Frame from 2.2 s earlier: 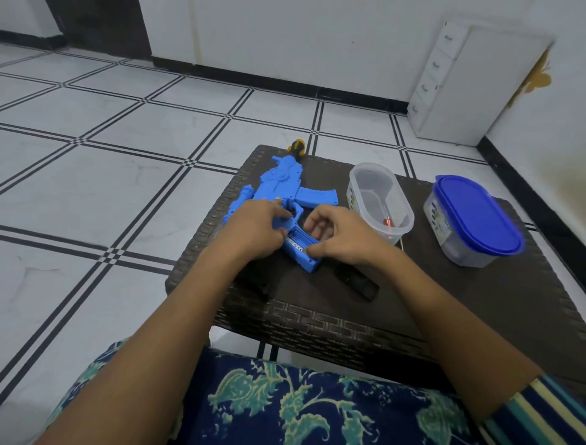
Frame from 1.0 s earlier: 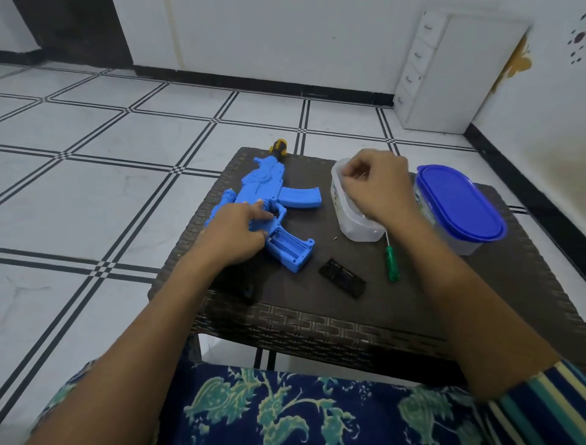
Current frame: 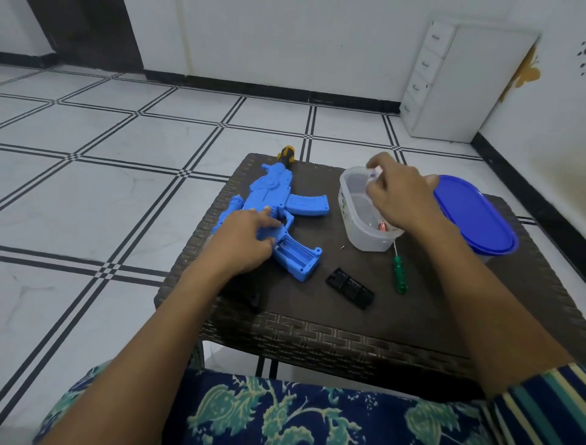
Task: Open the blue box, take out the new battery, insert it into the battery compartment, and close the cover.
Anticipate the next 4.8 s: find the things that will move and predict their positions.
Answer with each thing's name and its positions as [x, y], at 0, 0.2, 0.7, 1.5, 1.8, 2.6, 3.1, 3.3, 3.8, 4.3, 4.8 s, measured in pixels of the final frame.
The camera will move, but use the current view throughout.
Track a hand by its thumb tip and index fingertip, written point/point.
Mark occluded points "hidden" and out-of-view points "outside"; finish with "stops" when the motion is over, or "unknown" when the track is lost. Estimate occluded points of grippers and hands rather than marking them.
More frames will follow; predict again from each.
white battery: [376, 173] [328, 186] [283, 247] [282, 254] [290, 258] stops
red battery: [383, 227] [383, 227] [383, 227] [383, 227] [362, 229] [295, 236] [297, 228] [303, 224] [301, 248] [292, 250] [293, 252]
right hand: [373, 176]/[367, 167] [330, 188]/[323, 180] [285, 247]/[280, 244] [285, 253]/[294, 254] [387, 222]/[390, 219] [304, 238]/[303, 225] [305, 221]/[318, 213] [311, 218]/[327, 217] [304, 253]/[308, 242] [297, 262]/[302, 240] [305, 258]/[305, 252]

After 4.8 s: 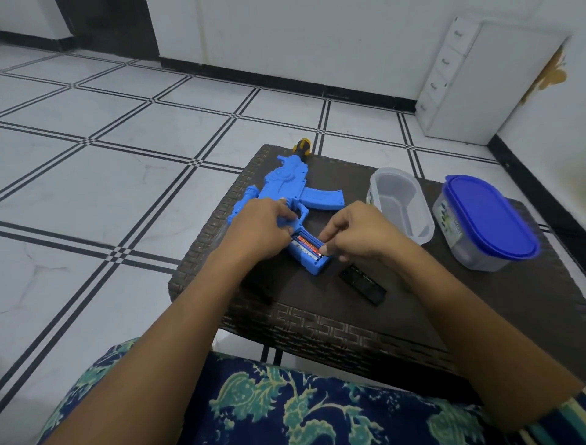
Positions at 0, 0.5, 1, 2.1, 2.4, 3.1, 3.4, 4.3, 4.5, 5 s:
blue oval lid: [492, 216] [492, 216] [490, 205] [415, 190] [408, 199] [404, 203] [407, 202] [396, 210] [395, 212] [401, 214]
left hand: [291, 226]/[295, 210] [298, 217]/[307, 210] [385, 227]/[396, 213] [405, 190]/[402, 203] [400, 195]/[392, 209] [392, 209]/[389, 226] [398, 200]/[381, 221] [382, 160]/[376, 183] [383, 162]/[374, 181] [402, 165]/[399, 183]
right hand: [320, 251]/[320, 246] [409, 203]/[414, 195] [466, 243]/[478, 227] [445, 198]/[441, 225] [439, 207]/[439, 232] [424, 215]/[430, 227] [429, 213]/[442, 216] [418, 175]/[418, 178] stops

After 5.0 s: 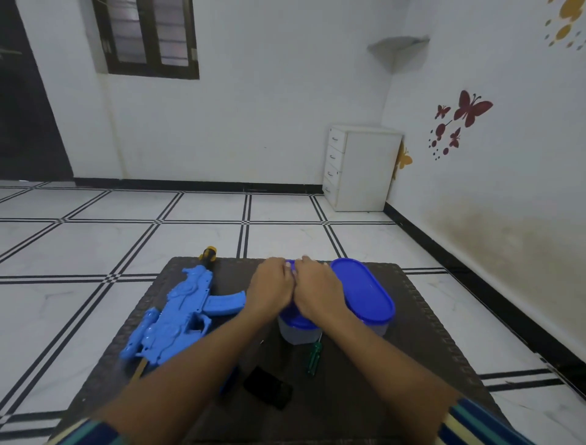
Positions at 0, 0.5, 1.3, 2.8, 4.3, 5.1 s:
black battery cover: [267, 387] [267, 387] [252, 388] [217, 367] [215, 361] [214, 379]
blue oval lid: [296, 303] [293, 283] [297, 290] stops
left hand: [284, 262]/[286, 276] [288, 293]/[288, 290] [238, 391]/[238, 351] [200, 356]/[204, 339] [226, 367]/[208, 355] [214, 406]/[226, 352]
right hand: [297, 271]/[298, 270] [300, 299]/[301, 294] [256, 374]/[263, 343] [225, 388]/[229, 363] [233, 362]/[227, 343] [251, 363]/[233, 352]

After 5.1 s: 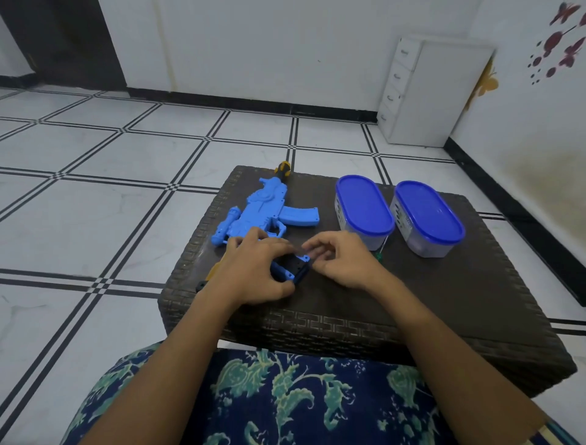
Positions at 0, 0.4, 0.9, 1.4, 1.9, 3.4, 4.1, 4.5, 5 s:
green-handled screwdriver: [379, 253] [379, 253] [379, 253] [379, 253] [379, 253] [379, 253] [379, 253] [380, 253] [339, 283]
small screw: [324, 245] [324, 245] [326, 254] [328, 256] [328, 255] [292, 261] [292, 266] hidden hidden
left hand: [292, 284]/[299, 247] [299, 276]/[299, 249] [292, 257]/[295, 243] [292, 252]/[279, 220] [292, 251]/[279, 224] [292, 251]/[280, 227] [293, 252]/[280, 229] [293, 253]/[280, 232] [293, 252]/[282, 235]
right hand: [320, 259]/[304, 248] [334, 252]/[332, 237] [328, 250]/[326, 250] [329, 253]/[334, 256] [328, 253]/[328, 252] [309, 262]/[299, 256] [311, 267]/[291, 264] [351, 285]/[366, 269] [336, 292]/[328, 281]

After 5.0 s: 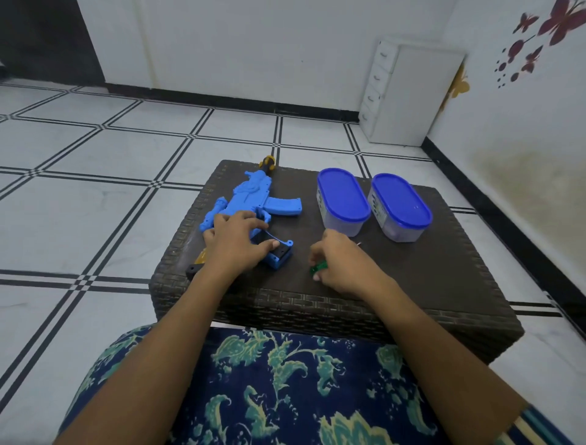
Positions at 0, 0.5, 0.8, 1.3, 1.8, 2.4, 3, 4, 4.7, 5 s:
green-handled screwdriver: [321, 266] [306, 241] [311, 206] [307, 205] [304, 208] [297, 208] [293, 208] [294, 206] [293, 209] [301, 210]
right hand: [318, 273]/[311, 264] [306, 248]/[308, 238] [310, 204]/[317, 182] [305, 201]/[309, 178] [297, 203]/[306, 185] [295, 198]/[297, 181] [293, 203]/[291, 176] [288, 206]/[290, 178] [279, 214]/[293, 172] [281, 212]/[288, 178]

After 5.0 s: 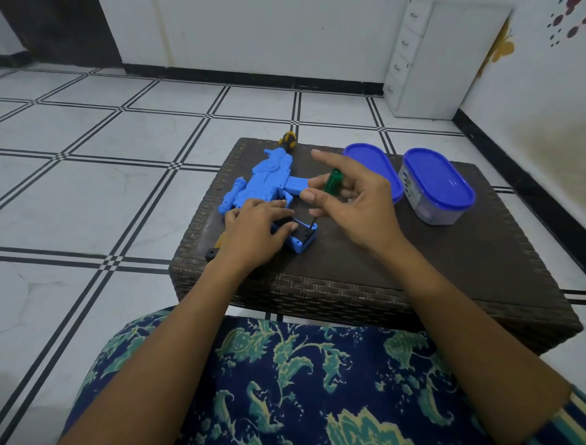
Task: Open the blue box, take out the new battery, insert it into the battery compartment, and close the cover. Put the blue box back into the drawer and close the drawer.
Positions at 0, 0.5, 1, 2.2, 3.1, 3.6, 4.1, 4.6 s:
green-handled screwdriver: [329, 189] [321, 186] [324, 188] [357, 196] [350, 229] [330, 181] [327, 185] [361, 232]
clear plastic box: [360, 189] [360, 189] [360, 189] [360, 189] [360, 189] [379, 202] [377, 208] [401, 221]
blue oval lid: [375, 166] [375, 166] [375, 166] [375, 166] [375, 166] [383, 167] [384, 175] [408, 183]
left hand: [295, 220]/[294, 207] [295, 220]/[294, 207] [295, 220]/[294, 207] [295, 219]/[294, 208] [353, 203]/[336, 232] [339, 187]/[346, 200] [353, 189]/[347, 200] [393, 188]/[379, 202]
right hand: [306, 192]/[313, 153] [315, 190]/[316, 153] [311, 187]/[314, 157] [338, 193]/[358, 191] [349, 224]/[355, 220] [358, 212]/[393, 176] [361, 204]/[387, 182] [384, 220]/[409, 194]

